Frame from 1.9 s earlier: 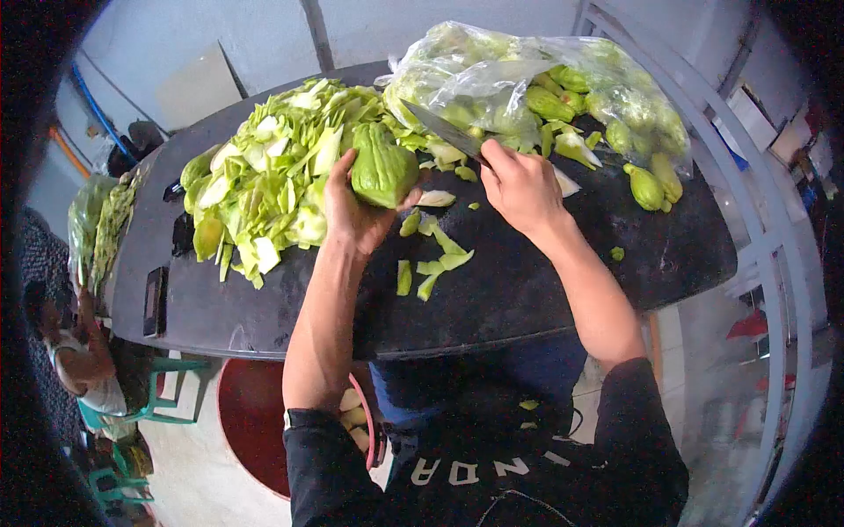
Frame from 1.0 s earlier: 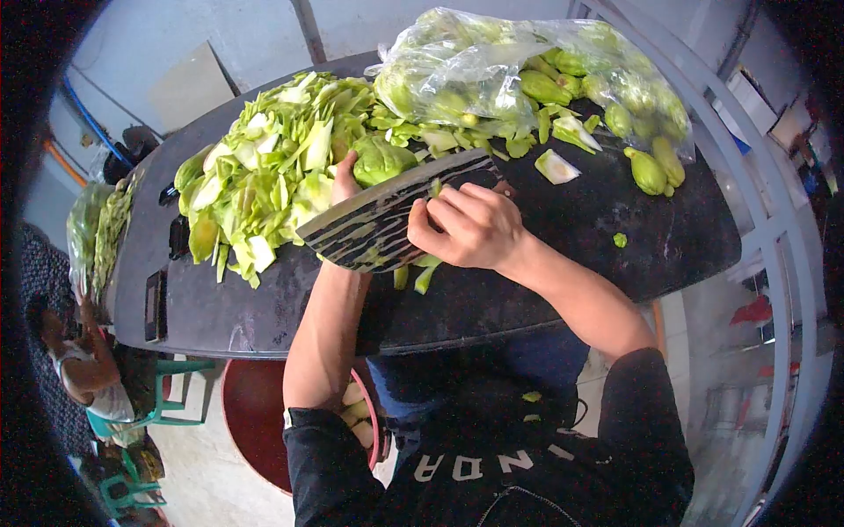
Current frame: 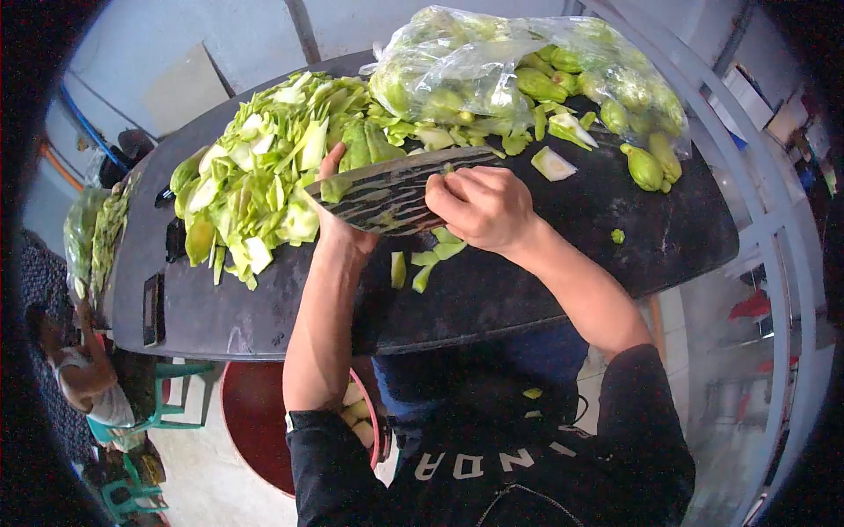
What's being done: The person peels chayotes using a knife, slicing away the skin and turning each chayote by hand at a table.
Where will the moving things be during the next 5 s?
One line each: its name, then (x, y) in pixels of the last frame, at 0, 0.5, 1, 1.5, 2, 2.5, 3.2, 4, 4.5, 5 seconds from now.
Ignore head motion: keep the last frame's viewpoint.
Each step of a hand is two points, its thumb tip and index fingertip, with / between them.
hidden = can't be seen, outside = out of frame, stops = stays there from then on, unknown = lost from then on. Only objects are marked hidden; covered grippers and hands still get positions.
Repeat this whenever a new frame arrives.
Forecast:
large green chayote: (365, 161) (365, 157) (363, 156) (370, 172) (372, 175) (372, 164) (350, 168) (358, 158) (350, 157) (357, 154)
broad knife with striped blade: (396, 192) (394, 198) (393, 196) (425, 157) (418, 155) (428, 133) (415, 159) (405, 182) (412, 165) (399, 184)
left hand: (332, 148)/(374, 144) (334, 146)/(375, 139) (326, 151)/(364, 142) (337, 142)/(386, 139) (342, 145)/(381, 144) (341, 143)/(386, 135) (315, 148)/(352, 129) (323, 151)/(370, 135) (318, 143)/(357, 122) (325, 151)/(362, 133)
right hand: (448, 197)/(442, 189) (442, 201)/(445, 199) (447, 199)/(451, 201) (465, 168)/(467, 169) (466, 175)/(468, 165) (469, 163)/(473, 152) (455, 176)/(459, 174) (448, 194)/(454, 195) (456, 177)/(463, 177) (451, 193)/(447, 183)

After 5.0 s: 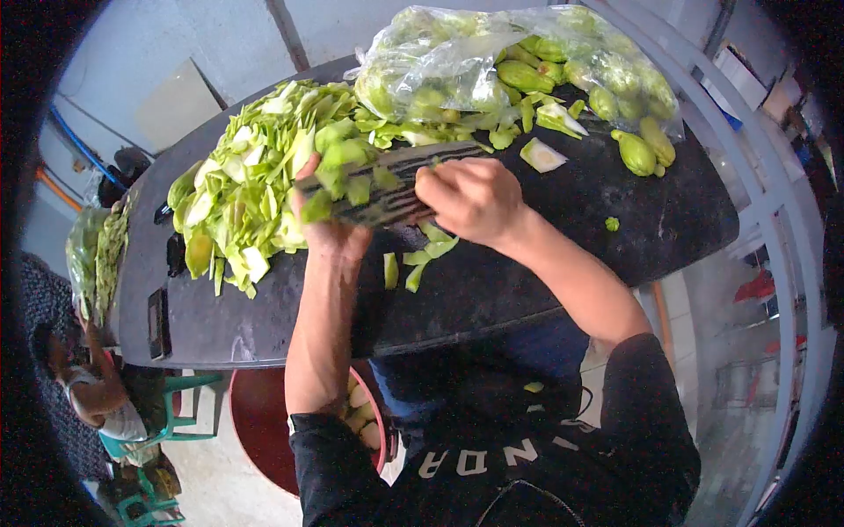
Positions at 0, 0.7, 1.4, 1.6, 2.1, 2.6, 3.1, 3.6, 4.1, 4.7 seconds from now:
large green chayote: (340, 161) (336, 154) (340, 178) (345, 169) (349, 162) (339, 163) (342, 166) (346, 165) (332, 175) (346, 179)
broad knife with striped blade: (382, 187) (379, 188) (405, 145) (430, 124) (373, 198) (380, 183) (407, 138) (372, 208) (399, 151) (391, 171)
left hand: (309, 160)/(344, 140) (295, 164)/(331, 138) (304, 162)/(341, 141) (308, 153)/(353, 127) (312, 160)/(351, 147) (304, 155)/(335, 137) (306, 155)/(334, 133) (304, 161)/(349, 142) (288, 160)/(321, 136) (305, 164)/(342, 142)
right hand: (434, 192)/(429, 183) (431, 195)/(436, 192) (448, 159)/(445, 156) (472, 145)/(472, 133) (428, 197)/(419, 186) (432, 190)/(440, 188) (449, 168)/(455, 155) (419, 203)/(414, 194) (437, 173)/(443, 161) (435, 185)/(438, 177)

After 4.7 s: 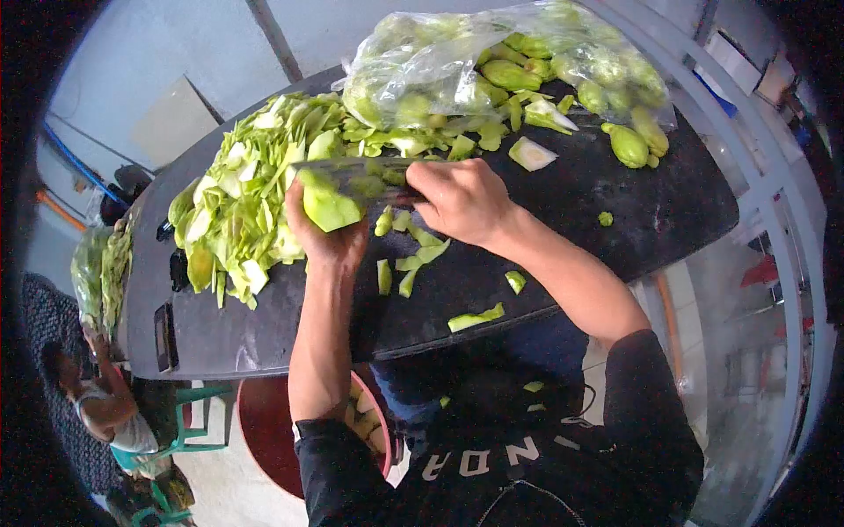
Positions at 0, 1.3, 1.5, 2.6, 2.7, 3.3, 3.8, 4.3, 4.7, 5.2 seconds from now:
large green chayote: (332, 191) (326, 180) (320, 181) (314, 190) (316, 184) (322, 188) (320, 187) (323, 188) (327, 195) (336, 196)
broad knife with striped blade: (373, 180) (404, 130) (366, 180) (377, 173) (363, 191) (387, 148) (359, 214) (367, 189) (362, 188) (377, 166)
left hand: (292, 179)/(326, 155) (285, 175)/(318, 152) (275, 176)/(316, 156) (270, 173)/(317, 143) (274, 176)/(323, 146) (278, 171)/(330, 144) (279, 181)/(321, 156) (281, 187)/(314, 157) (288, 186)/(323, 156) (295, 185)/(329, 150)
right hand: (417, 192)/(419, 184) (448, 155)/(452, 144) (417, 186)/(418, 182) (422, 178)/(425, 177) (410, 189)/(414, 191) (427, 171)/(431, 154) (403, 210)/(395, 203) (409, 192)/(405, 189) (405, 195)/(408, 193) (420, 175)/(420, 175)

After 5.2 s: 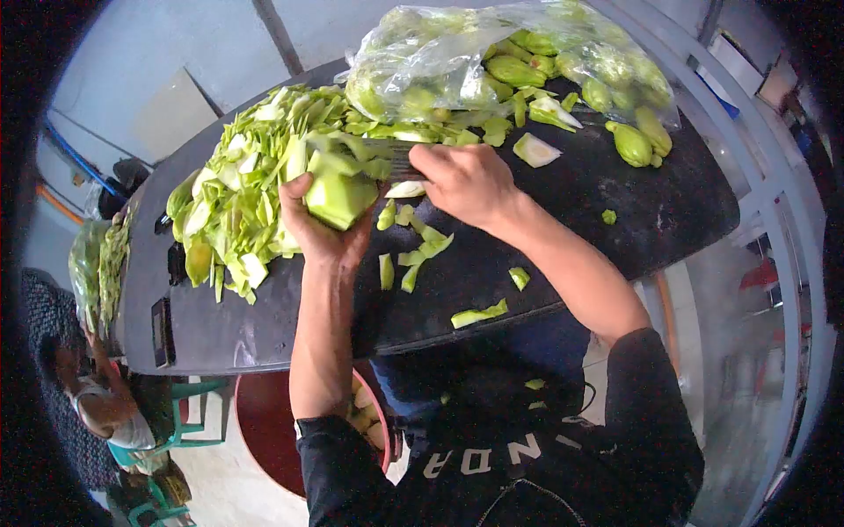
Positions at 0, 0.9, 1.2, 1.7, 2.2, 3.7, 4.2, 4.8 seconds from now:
large green chayote: (340, 188) (329, 173) (336, 176) (334, 190) (344, 187) (331, 183) (339, 189) (331, 178)
broad knife with striped blade: (382, 158) (366, 196) (360, 214) (380, 172) (395, 148) (384, 163) (393, 160) (377, 164)
left hand: (298, 176)/(333, 142) (288, 178)/(323, 148) (293, 179)/(327, 158) (293, 182)/(328, 145) (305, 178)/(337, 142) (292, 171)/(323, 145) (302, 171)/(331, 142) (293, 167)/(323, 149)
right hand: (426, 168)/(426, 169) (414, 193)/(413, 190) (404, 207)/(400, 202) (421, 178)/(424, 179) (432, 163)/(436, 154) (426, 175)/(430, 171) stops

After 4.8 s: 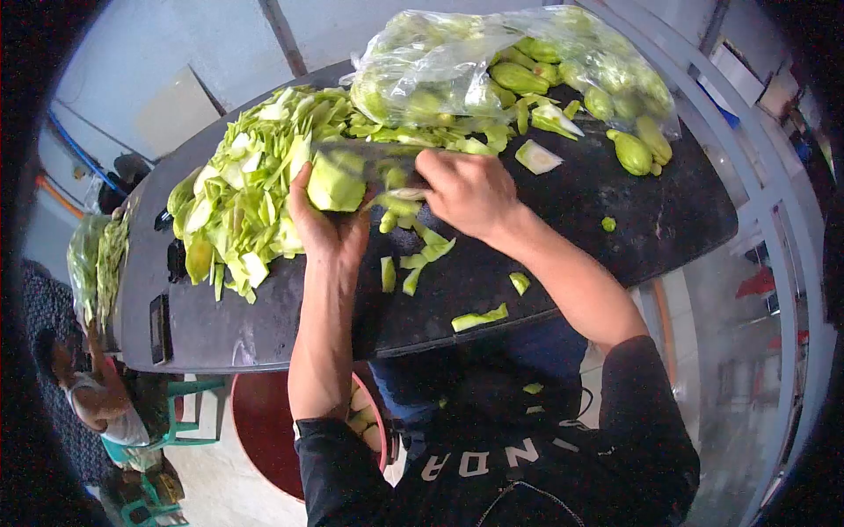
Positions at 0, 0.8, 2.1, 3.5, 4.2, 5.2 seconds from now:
large green chayote: (336, 179) (348, 168) (342, 174) (358, 182) (339, 182) (341, 185)
broad knife with striped blade: (382, 167) (372, 199) (359, 219) (411, 129) (359, 224) (381, 178)
left hand: (298, 167)/(329, 150) (303, 172)/(344, 155) (302, 169)/(338, 148) (324, 161)/(371, 143) (303, 175)/(343, 155) (306, 168)/(346, 144)
right hand: (430, 179)/(436, 171) (420, 205)/(423, 198) (404, 213)/(402, 207) (457, 161)/(457, 148) (403, 225)/(402, 215) (428, 183)/(431, 182)

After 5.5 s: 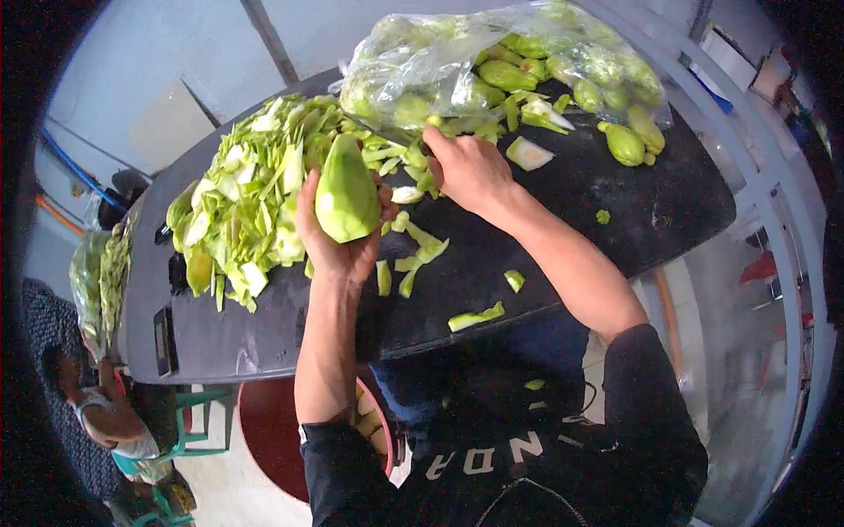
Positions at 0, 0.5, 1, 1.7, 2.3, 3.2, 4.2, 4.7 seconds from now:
large green chayote: (347, 191) (329, 186) (334, 180) (336, 188) (369, 193) (371, 193) (337, 136) (339, 145)
broad knife with striped blade: (393, 136) (350, 231) (358, 197) (424, 126) (416, 126) (416, 92) (367, 114) (355, 134)
left hand: (310, 174)/(357, 150) (291, 183)/(331, 151) (290, 182)/(332, 150) (304, 170)/(336, 160) (406, 187)/(406, 120) (385, 209)/(361, 178) (303, 120)/(321, 103) (309, 128)/(331, 107)
right hand: (430, 157)/(434, 144) (394, 227)/(393, 219) (405, 197)/(410, 197) (460, 143)/(462, 127) (455, 148)/(465, 129) (451, 121)/(474, 117) (385, 146)/(400, 145) (380, 168)/(386, 160)

